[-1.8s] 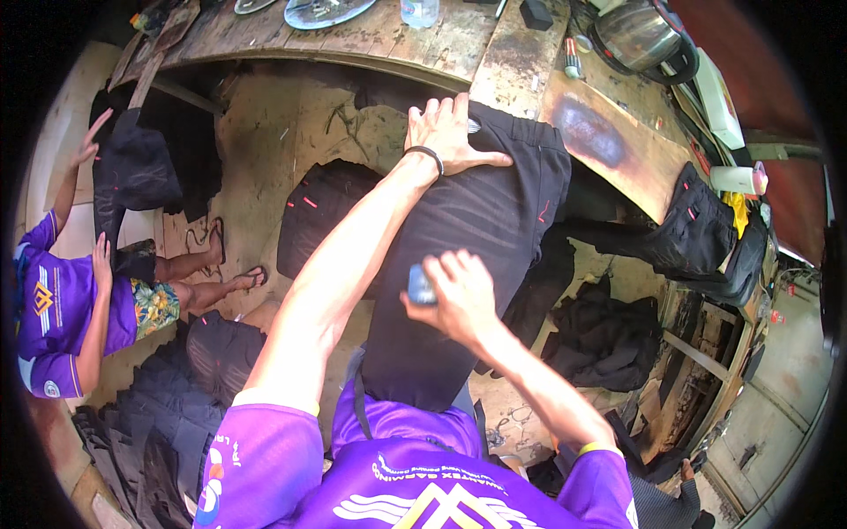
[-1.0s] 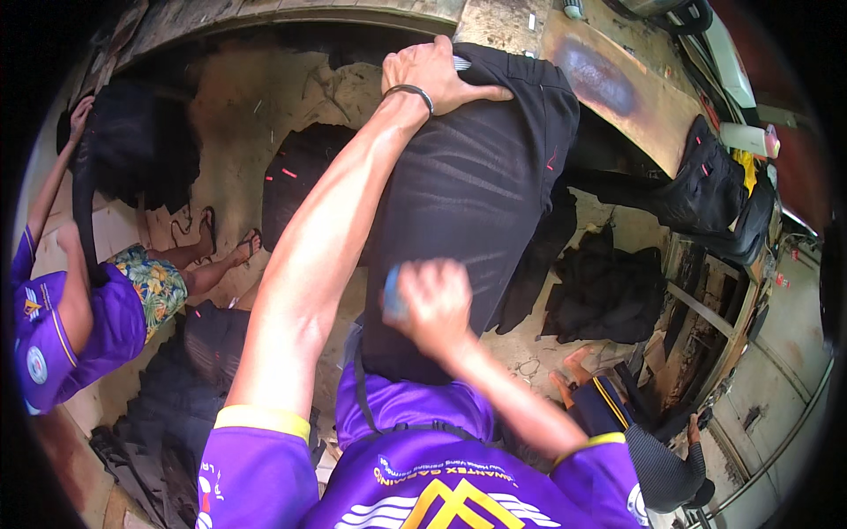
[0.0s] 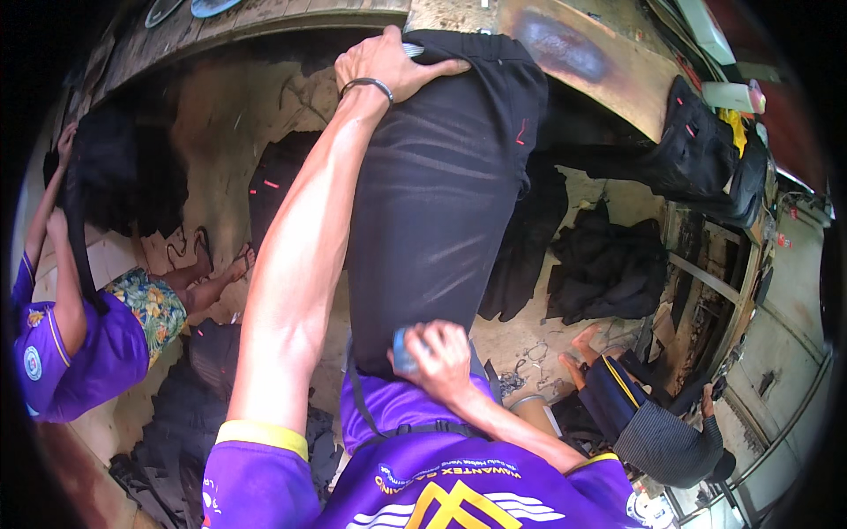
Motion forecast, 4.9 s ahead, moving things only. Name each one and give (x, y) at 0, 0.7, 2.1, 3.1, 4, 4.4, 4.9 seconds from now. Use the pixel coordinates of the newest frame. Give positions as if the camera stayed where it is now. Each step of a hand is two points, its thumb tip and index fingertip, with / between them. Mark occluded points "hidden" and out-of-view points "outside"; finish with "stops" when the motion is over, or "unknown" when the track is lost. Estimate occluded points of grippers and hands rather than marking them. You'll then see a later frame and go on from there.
blue sanding block: (404, 349) (444, 247) (488, 349) (479, 380) (478, 371) (473, 387) hidden
black trousers: (439, 192) (437, 198) (440, 225) (434, 316) (418, 304) (418, 315) (423, 275)
left hand: (466, 74)/(393, 46) (466, 73)/(393, 44) (372, 149)/(370, 143) (439, 315)/(446, 264) (436, 337)/(455, 322) (417, 379)/(420, 375) (412, 138)/(407, 141)
right hand: (394, 340)/(410, 320) (421, 288)/(450, 269) (488, 313)/(490, 302) (469, 352)/(470, 349) (468, 363)/(476, 347) (465, 378)/(470, 369) (501, 213)/(510, 200)

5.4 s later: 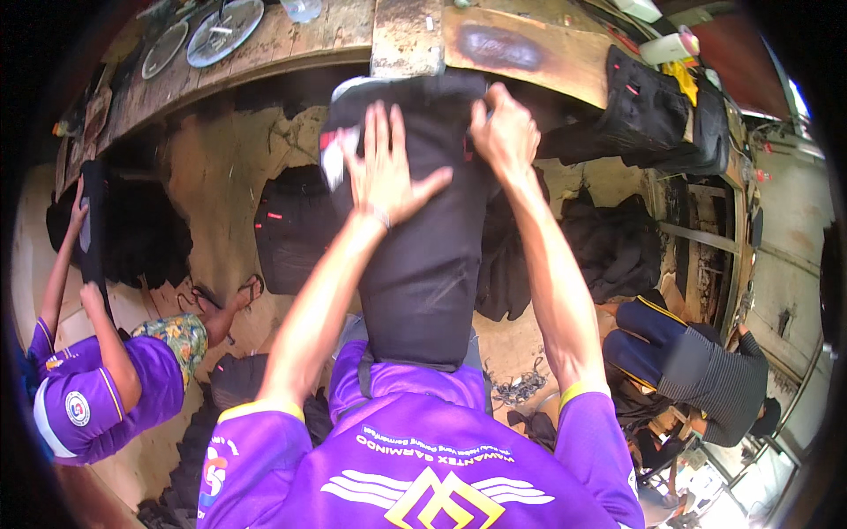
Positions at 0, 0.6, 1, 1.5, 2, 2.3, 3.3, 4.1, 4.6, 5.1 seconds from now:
blue sanding block: hidden hidden (434, 235) (426, 285) (411, 209) (404, 347) (468, 319) (547, 313) hidden hidden
black trousers: (421, 218) (421, 202) (426, 195) (432, 201) (421, 191) (433, 204) (404, 301) (545, 280) (532, 266) (517, 252)
left hand: (451, 180)/(396, 108) (455, 139)/(417, 63) (461, 137)/(444, 65) (462, 138)/(443, 70) (460, 136)/(443, 67) (465, 131)/(439, 66) (368, 311)/(368, 293) (536, 290)/(545, 252) (334, 232)/(323, 221) (318, 229)/(314, 204)
right hand: (474, 108)/(487, 102) (442, 303)/(457, 250) (419, 264)/(435, 222) (416, 271)/(426, 237) (395, 233)/(416, 197) (397, 353)/(409, 329) (469, 290)/(469, 282) (573, 297)/(581, 297) (489, 340)/(499, 331) (480, 354)/(489, 345)

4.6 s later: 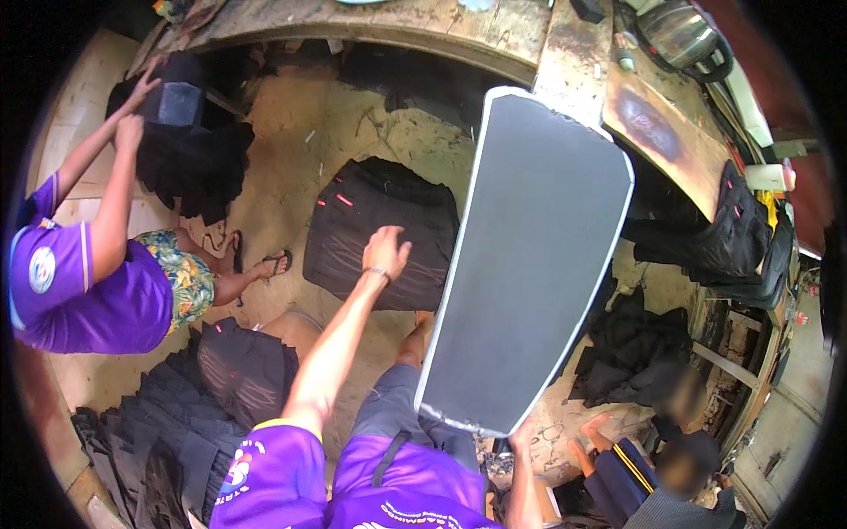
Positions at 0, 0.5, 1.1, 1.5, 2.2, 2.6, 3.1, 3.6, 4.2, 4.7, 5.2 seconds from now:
blue sanding block: hidden hidden hidden hidden (568, 342) (536, 400) (520, 376) (564, 355) (591, 317) (538, 350) (557, 338)
black trousers: (591, 343) (589, 309) stops
black trousers: (377, 235) (377, 235) (340, 321) (433, 419) (495, 362) (492, 310) (509, 268) (512, 263) (515, 250) stops
left hand: (404, 245)/(397, 228) (383, 233)/(388, 207) (372, 350)/(378, 335) (401, 448)/(407, 444) (515, 270)/(481, 255) (535, 340)/(558, 271) (577, 234)/(584, 174) (445, 286)/(451, 275) (507, 184)/(444, 164) (573, 239)/(558, 189) (577, 188)/(585, 163)
right hand: (510, 412)/(521, 406) (497, 424)/(507, 417) (466, 433)/(482, 420) (455, 457)/(455, 422) (566, 306)/(583, 288) (525, 368)/(577, 335) (527, 323)/(584, 294) (553, 301)/(560, 308) (578, 269)/(582, 285) (527, 302)/(550, 299) (558, 289)/(576, 290)

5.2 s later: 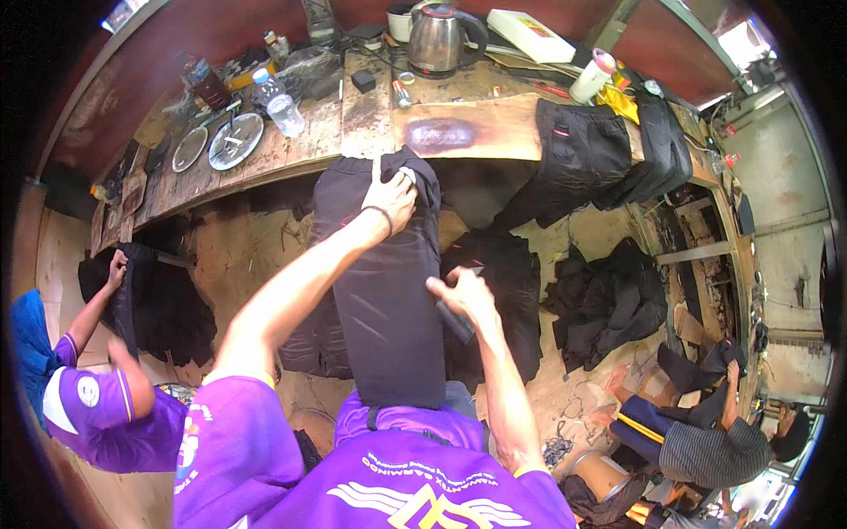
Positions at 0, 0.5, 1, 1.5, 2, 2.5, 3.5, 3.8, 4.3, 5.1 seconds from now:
blue sanding block: (455, 319) (464, 282) (405, 313) (358, 274) (369, 370) (386, 395) (450, 261) (442, 258) (499, 381) (440, 357)
black trousers: (386, 278) (388, 280) (391, 275) (384, 263) (389, 264) (392, 267) (391, 292) (390, 291) (404, 363) (407, 367)
left hand: (410, 211)/(408, 191) (415, 206)/(404, 171) (410, 189)/(393, 174) (416, 185)/(396, 173) (416, 183)/(394, 171) (415, 180)/(393, 169) (320, 234)/(321, 244) (313, 253)/(315, 267) (334, 412)/(329, 404) (388, 354)/(365, 319)
right hand: (428, 285)/(454, 278) (430, 251)/(454, 256) (400, 326)/(400, 277) (356, 292)/(351, 255) (374, 373)/(354, 341) (390, 393)/(369, 363) (429, 252)/(447, 242) (425, 254)/(445, 240) (481, 386)/(492, 367) (423, 360)/(428, 330)

